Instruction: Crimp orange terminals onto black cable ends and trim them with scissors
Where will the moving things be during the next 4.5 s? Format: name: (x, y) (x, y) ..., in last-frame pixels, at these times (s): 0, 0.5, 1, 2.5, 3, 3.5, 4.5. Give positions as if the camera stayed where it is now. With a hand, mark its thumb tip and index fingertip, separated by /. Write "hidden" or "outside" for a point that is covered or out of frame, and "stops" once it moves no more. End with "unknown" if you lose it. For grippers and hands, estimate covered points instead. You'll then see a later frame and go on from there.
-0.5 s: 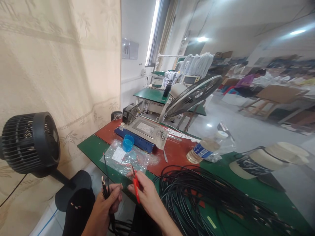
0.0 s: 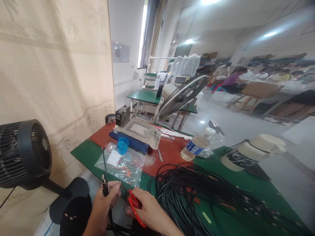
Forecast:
red-handled scissors: (134, 205) (136, 202) (138, 190) (128, 192) (129, 193) (130, 198) (129, 194)
small bunch of black cables: (106, 192) (110, 189) (111, 191) (107, 195) (109, 197) (109, 200) (107, 196)
left hand: (120, 182)/(120, 191) (124, 183)/(124, 190) (122, 187)/(124, 184) (118, 190)/(120, 198) (120, 191)/(122, 201) (121, 198)/(120, 209) (118, 191)/(120, 192)
right hand: (128, 209)/(137, 207) (129, 200)/(141, 204) (128, 188)/(133, 198) (120, 185)/(121, 199) (121, 182)/(122, 201) (119, 191)/(125, 206) (120, 186)/(122, 199)

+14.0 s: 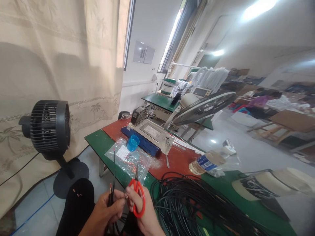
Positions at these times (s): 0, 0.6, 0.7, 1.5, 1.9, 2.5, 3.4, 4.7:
red-handled scissors: (136, 193) (140, 202) (142, 201) (142, 186) (142, 187) (141, 189) (143, 190) (144, 189)
small bunch of black cables: (111, 199) (117, 183) (118, 182) (120, 185) stops
left hand: (125, 196)/(126, 200) (132, 178)/(131, 179) (133, 177)/(131, 178) (132, 183)/(133, 184) (132, 183)/(129, 193) (132, 183)/(130, 192) (133, 183)/(131, 193) (131, 183)/(130, 190)
right hand: (127, 186)/(127, 196) (133, 199)/(141, 206) (134, 196)/(144, 205) (135, 178)/(134, 189) (137, 178)/(134, 189) (136, 177)/(133, 192) (137, 181)/(135, 194) (134, 180)/(132, 185)

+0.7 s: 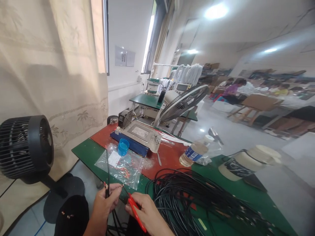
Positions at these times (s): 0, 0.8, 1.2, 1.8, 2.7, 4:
red-handled scissors: (134, 208) (132, 193) (132, 194) (131, 196) (133, 197) (134, 195)
left hand: (122, 185)/(122, 186) (122, 191)/(124, 192) (121, 191)/(120, 203) (121, 192)/(121, 202) (122, 192)/(122, 203) (120, 192)/(121, 199)
right hand: (126, 205)/(137, 212) (124, 186)/(125, 197) (125, 185)/(125, 198) (125, 185)/(123, 201) (126, 189)/(126, 202) (123, 189)/(123, 194)

